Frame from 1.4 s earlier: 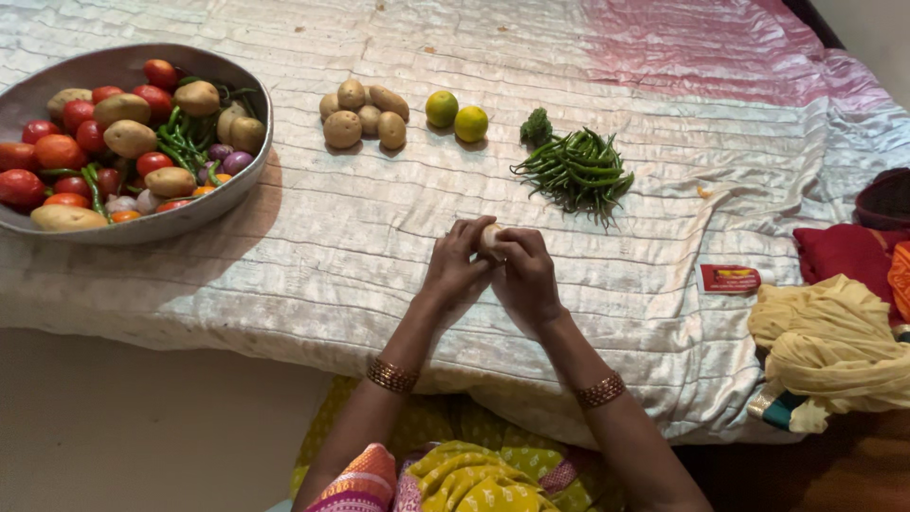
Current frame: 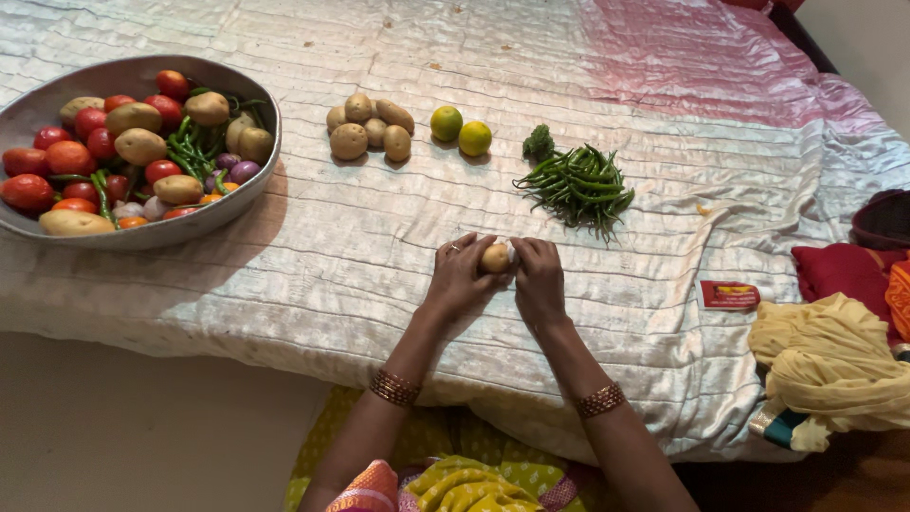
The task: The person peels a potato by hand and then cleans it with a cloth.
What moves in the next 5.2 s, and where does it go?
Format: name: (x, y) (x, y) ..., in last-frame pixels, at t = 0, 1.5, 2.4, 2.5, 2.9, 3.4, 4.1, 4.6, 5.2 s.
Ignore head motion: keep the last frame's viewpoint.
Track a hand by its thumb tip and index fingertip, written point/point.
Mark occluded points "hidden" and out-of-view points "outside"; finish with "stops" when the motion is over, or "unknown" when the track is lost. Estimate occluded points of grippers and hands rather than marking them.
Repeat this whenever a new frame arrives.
light brown potato: (495, 257) (496, 260) (496, 257) (495, 254) (490, 254) (482, 263) (477, 262) stops
small white cloth: (509, 252) (516, 256) (516, 253) (513, 253) (505, 253) (483, 259) (495, 258) (503, 258) (484, 252)
left hand: (510, 278)/(493, 237) (510, 280)/(489, 238) (507, 271)/(492, 238) (506, 270)/(492, 239) (506, 267)/(489, 244) (499, 273)/(482, 235) (493, 277)/(480, 222) (493, 283)/(472, 248) (488, 281)/(463, 253)
right hand: (517, 260)/(510, 239) (524, 263)/(513, 243) (518, 256)/(516, 238) (511, 258)/(510, 236) (509, 262)/(507, 239) (495, 281)/(490, 253) (481, 281)/(477, 255) (510, 260)/(505, 242) (486, 262)/(481, 240)

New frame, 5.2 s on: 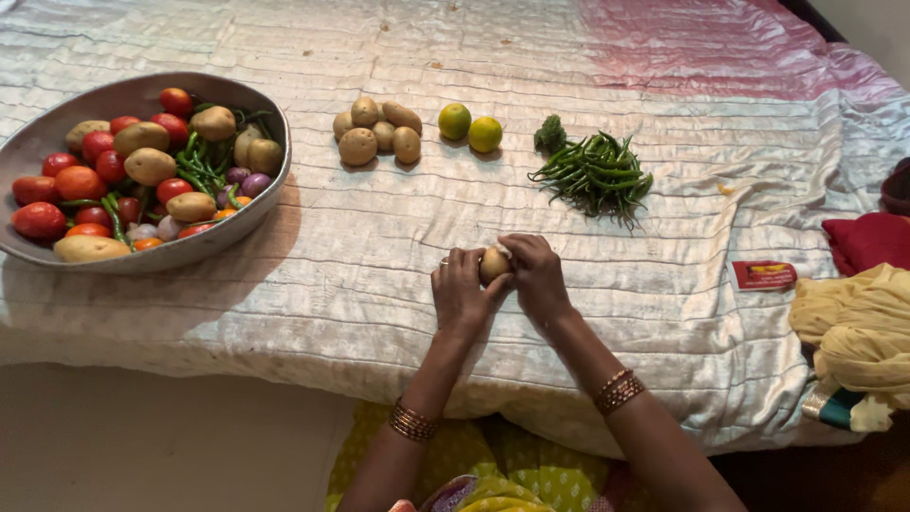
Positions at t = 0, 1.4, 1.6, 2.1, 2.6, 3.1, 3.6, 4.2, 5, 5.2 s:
left hand: (509, 280)/(481, 254) (507, 277)/(489, 246) (515, 275)/(499, 246) (508, 279)/(484, 250) (503, 279)/(490, 240) (507, 279)/(497, 247) (508, 287)/(497, 253) (511, 286)/(488, 248) (508, 288)/(489, 247) (490, 279)/(481, 244)
right hand: (506, 261)/(499, 239) (503, 268)/(501, 245) (527, 258)/(515, 240) (490, 273)/(493, 251) (507, 269)/(508, 244) (514, 264)/(513, 242) (510, 268)/(507, 248) (520, 262)/(507, 241) (519, 258)/(511, 247) (493, 282)/(486, 264)

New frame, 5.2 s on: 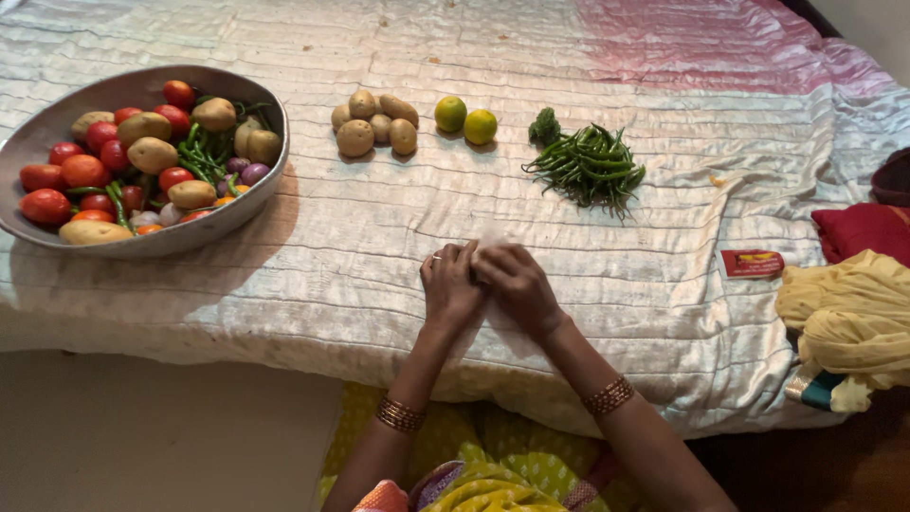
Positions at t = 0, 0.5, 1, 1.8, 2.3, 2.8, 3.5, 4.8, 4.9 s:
left hand: (483, 273)/(474, 238) (495, 281)/(490, 239) (494, 279)/(481, 248) (495, 276)/(474, 232) (492, 284)/(476, 231) (504, 287)/(476, 232) (491, 283)/(474, 234) (493, 285)/(475, 252) (500, 285)/(477, 250)
right hand: (484, 275)/(476, 257) (512, 247)/(499, 235) (485, 273)/(485, 241) (512, 260)/(502, 238) (483, 277)/(473, 259) (505, 254)/(495, 236) (509, 252)/(497, 237) (492, 272)/(485, 249) (500, 270)/(490, 252)

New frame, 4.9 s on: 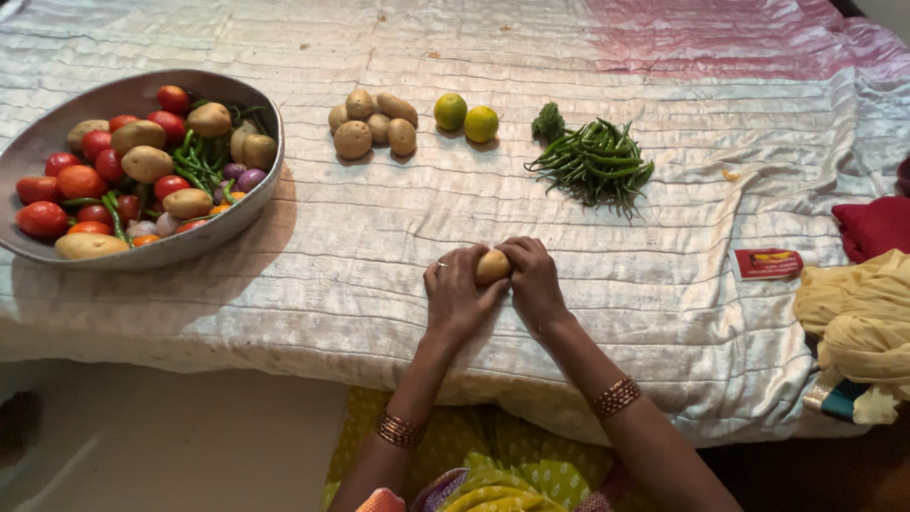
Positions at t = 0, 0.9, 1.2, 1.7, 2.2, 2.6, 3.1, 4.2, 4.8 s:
light brown potato: (492, 266) (414, 178) (369, 99) (376, 110) stops
brown potato: (259, 152) (259, 152) (259, 152) (259, 152) (259, 152) (259, 152) (266, 137) (480, 204) (480, 203)
small white cloth: (496, 247) (460, 258) (435, 237) (434, 237) (432, 241) (433, 241) (431, 243) (488, 192) (480, 192)
left hand: (504, 284)/(481, 248) (430, 202)/(402, 175) (388, 122)/(356, 96) (385, 123)/(364, 108) (291, 113)/(286, 121) (266, 153)/(254, 137) (262, 161)/(240, 141) (497, 237)/(473, 201) (497, 233)/(490, 193)
right hand: (504, 268)/(494, 250) (488, 249)/(470, 244) (451, 239)/(435, 230) (447, 231)/(434, 228) (449, 236)/(435, 232) (448, 237)/(434, 233) (451, 244)/(434, 236) (501, 197)/(490, 183) (492, 191)/(483, 190)

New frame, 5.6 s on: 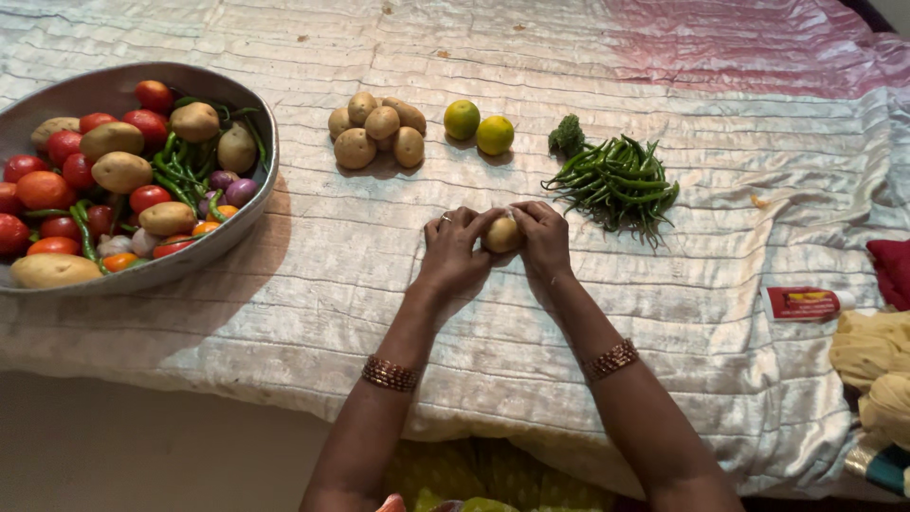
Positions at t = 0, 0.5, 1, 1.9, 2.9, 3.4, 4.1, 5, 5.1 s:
brown potato: (500, 233) (491, 245) (498, 245) (499, 249) (500, 249) (502, 246) (503, 256) stops
small white cloth: (509, 213) (491, 214) (505, 211) hidden (508, 222) (510, 223) (508, 225) (517, 237) (510, 234)
left hand: (506, 257)/(503, 215) (493, 247)/(486, 217) (505, 259)/(489, 226) (507, 270)/(492, 230) (499, 260)/(496, 221) (508, 266)/(500, 224) (504, 272)/(495, 231) (486, 266)/(493, 218) (513, 275)/(487, 216)
right hand: (513, 208)/(505, 207) (496, 241)/(491, 225) (502, 242)/(498, 230) (506, 248)/(500, 230) (522, 241)/(510, 224) (513, 246)/(506, 221) (511, 255)/(504, 229) (522, 248)/(512, 232) (518, 247)/(509, 230)

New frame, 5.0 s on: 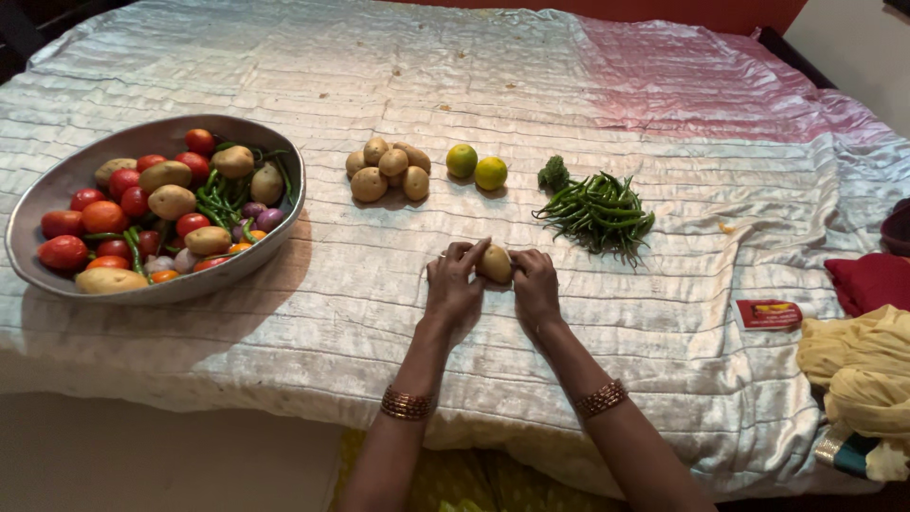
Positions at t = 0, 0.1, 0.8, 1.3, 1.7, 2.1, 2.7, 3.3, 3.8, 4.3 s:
small white cloth: (512, 259) (506, 255) (496, 253) (476, 262) (531, 252) (520, 253) (501, 256) (501, 253) (486, 265) (509, 264)
left hand: (485, 281)/(491, 240) (509, 288)/(485, 238) (486, 303)/(494, 238) (496, 289)/(505, 261) (504, 290)/(499, 248) (485, 286)/(490, 242) (503, 294)/(486, 247) (501, 290)/(484, 251) (491, 279)/(485, 250) (503, 291)/(494, 250)
right hand: (517, 268)/(508, 255) (513, 266)/(504, 252) (506, 268)/(491, 251) (478, 278)/(480, 266) (524, 263)/(524, 249) (482, 280)/(478, 258) (501, 267)/(500, 245) (508, 265)/(498, 244) (489, 272)/(482, 254) (512, 273)/(504, 247)

